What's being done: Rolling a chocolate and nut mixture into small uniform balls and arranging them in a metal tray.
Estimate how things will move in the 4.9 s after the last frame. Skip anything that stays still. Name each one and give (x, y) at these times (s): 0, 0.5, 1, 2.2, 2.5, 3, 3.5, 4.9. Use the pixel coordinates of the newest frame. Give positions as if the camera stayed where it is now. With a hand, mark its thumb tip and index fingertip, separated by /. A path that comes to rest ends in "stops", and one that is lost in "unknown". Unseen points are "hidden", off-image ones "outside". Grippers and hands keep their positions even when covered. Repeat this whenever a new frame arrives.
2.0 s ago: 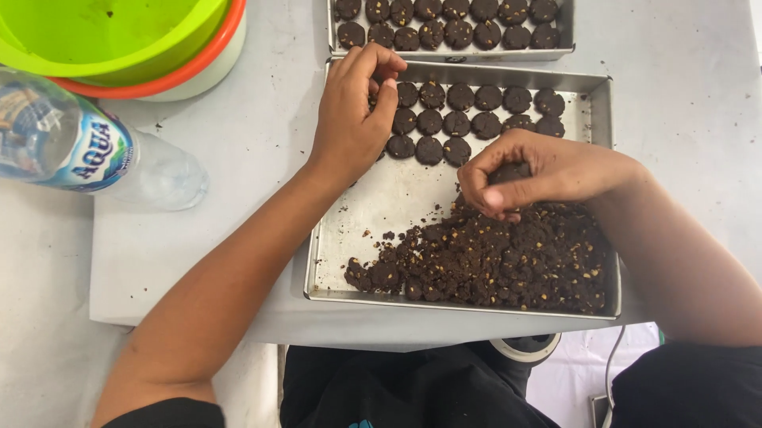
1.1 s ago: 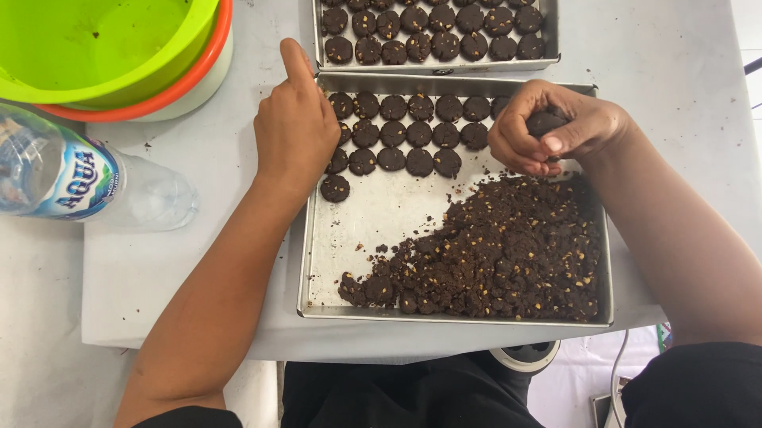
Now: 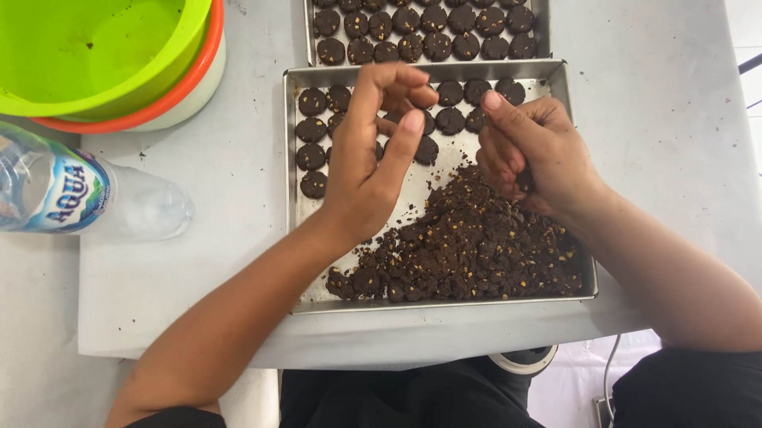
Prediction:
large lump of chocolate nut dough: (522, 166) (494, 146) (516, 162) (474, 164) (470, 173) (482, 192) (436, 137) (430, 130)
left hand: (415, 118)/(424, 86) (370, 120)/(387, 98) (373, 122)/(395, 109) (391, 125)/(410, 116) (412, 134)/(419, 105) (474, 220)/(482, 161) (426, 145)/(438, 138) outside/(585, 297)
right hand: (488, 99)/(517, 171) (473, 105)/(461, 143) (494, 107)/(507, 168) (485, 112)/(454, 146) (460, 148)/(427, 172) (547, 106)/(471, 122) (462, 161)/(453, 107) (450, 138)/(449, 111)

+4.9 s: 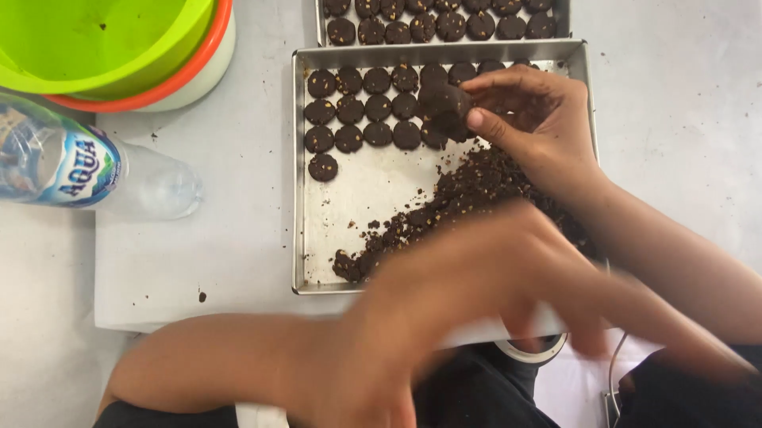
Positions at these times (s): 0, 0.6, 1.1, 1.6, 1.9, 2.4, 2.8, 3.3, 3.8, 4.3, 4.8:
large lump of chocolate nut dough: (444, 109) (450, 97) (455, 98) (452, 102) (453, 94) (446, 110) (442, 107) (439, 108) (439, 114) (439, 117) (477, 138)
small ball of chocolate nut dough: hidden hidden hidden hidden hidden hidden hidden hidden hidden (468, 111) (503, 66)
right hand: (465, 117)/(465, 89) (470, 104)/(467, 80) (473, 105)/(471, 81) (470, 107)/(468, 83) (471, 104)/(472, 76) (465, 119)/(469, 96) (491, 93)/(479, 77) (452, 134)/(461, 96) (472, 112)/(469, 89) (471, 111)/(468, 90) (517, 62)/(506, 48)

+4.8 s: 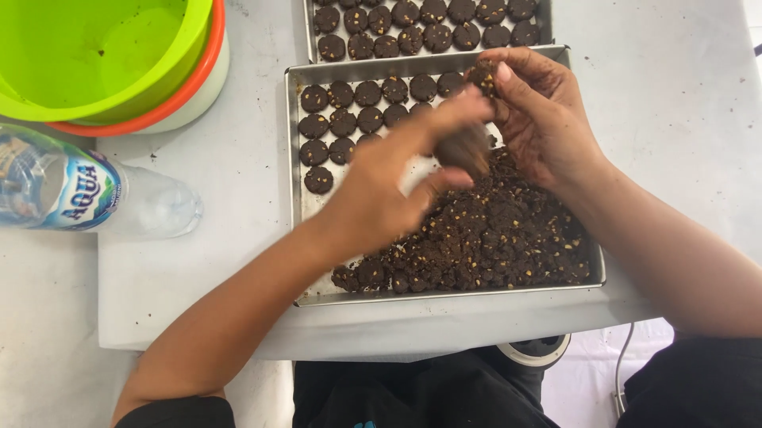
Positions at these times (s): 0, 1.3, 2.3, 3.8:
large lump of chocolate nut dough: (462, 149) (523, 248) stops
small ball of chocolate nut dough: (485, 78) (431, 160) (423, 149) (422, 133)
left hand: (445, 177)/(484, 121) (435, 89)/(499, 84) (425, 66)/(507, 67) (409, 62)/(465, 51)
right hand: (497, 74)/(486, 61) (437, 160)/(438, 154) (443, 151)/(442, 152) (491, 234)/(467, 220)

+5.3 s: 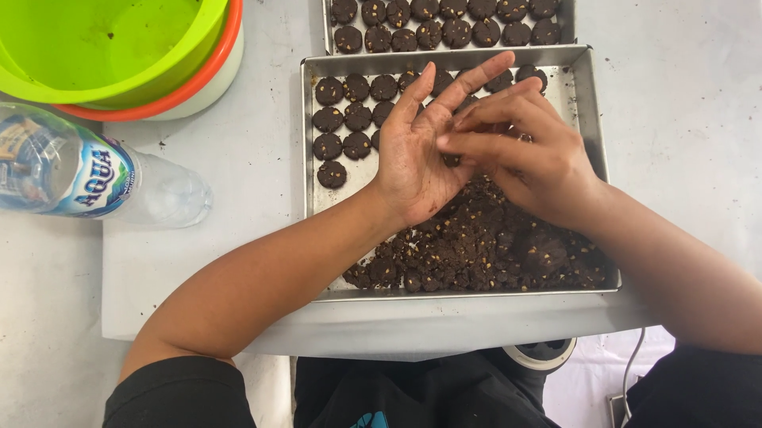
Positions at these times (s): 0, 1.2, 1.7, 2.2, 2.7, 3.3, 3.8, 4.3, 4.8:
small ball of chocolate nut dough: (451, 155) (448, 142) (439, 142) (477, 152) (472, 156) (445, 179) stops
left hand: (434, 66)/(510, 56) (458, 78)/(494, 61) (415, 60)/(490, 64) (430, 69)/(518, 71) (427, 67)/(513, 67) (437, 71)/(521, 76) (435, 72)/(525, 78) (434, 68)/(523, 72) (430, 67)/(522, 65)
right hand: (477, 139)/(448, 145) (480, 200)/(476, 180) (493, 212)/(489, 187) (476, 153)/(468, 137) (468, 173)/(463, 144) (453, 182)/(447, 174) (474, 176)/(457, 160) (451, 184)/(448, 172) (445, 183)/(444, 159)

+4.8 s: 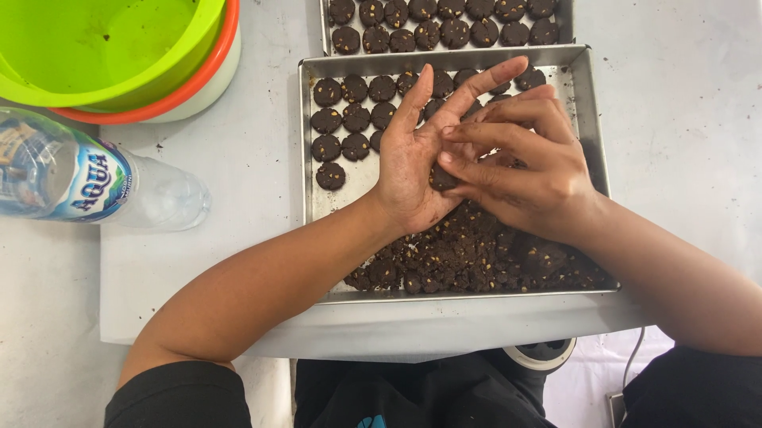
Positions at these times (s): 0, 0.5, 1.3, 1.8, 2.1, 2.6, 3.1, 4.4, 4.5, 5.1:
small ball of chocolate nut dough: (444, 177) (451, 167) (444, 146) (440, 134) (443, 130) (446, 130) (450, 131) (461, 146) (466, 150) (460, 157)
left hand: (429, 67)/(521, 64) (425, 65)/(513, 66) (384, 49)/(488, 36) (416, 61)/(503, 62) (423, 63)/(503, 64) (426, 58)/(502, 55) (451, 79)/(510, 81) (419, 58)/(513, 57) (419, 58)/(513, 55) (428, 62)/(517, 62)
right hand: (444, 184)/(444, 159) (453, 166)/(453, 159) (469, 222)/(422, 171) (460, 195)/(434, 130) (460, 184)/(440, 125) (460, 211)/(427, 176) (475, 165)/(446, 115) (460, 178)/(458, 140) (461, 176)/(465, 132) (458, 176)/(458, 155)

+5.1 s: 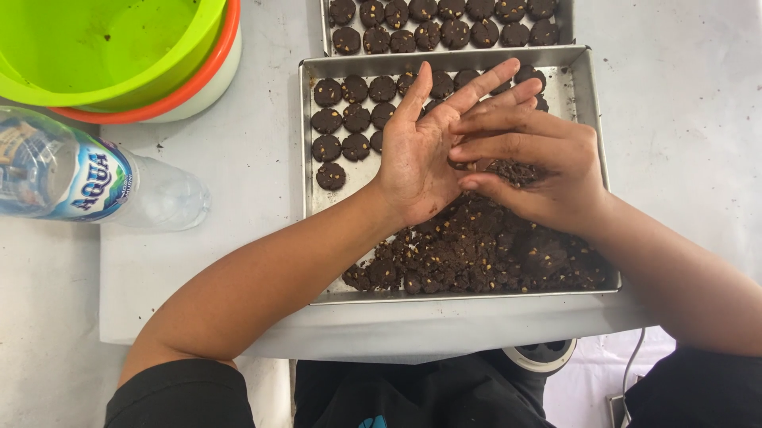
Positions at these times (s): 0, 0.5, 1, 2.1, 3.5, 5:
small ball of chocolate nut dough: (461, 158) (464, 166) hidden (441, 157) hidden (468, 154)
left hand: (430, 63)/(518, 63) (432, 65)/(518, 66) (432, 66)/(515, 66) (412, 57)/(506, 51) (421, 59)/(515, 67) (433, 61)/(530, 69)
right hand: (459, 177)/(459, 156) (456, 180)/(458, 165) (454, 180)/(443, 177) (455, 182)/(440, 155) (471, 184)/(428, 137) (462, 164)/(459, 158)

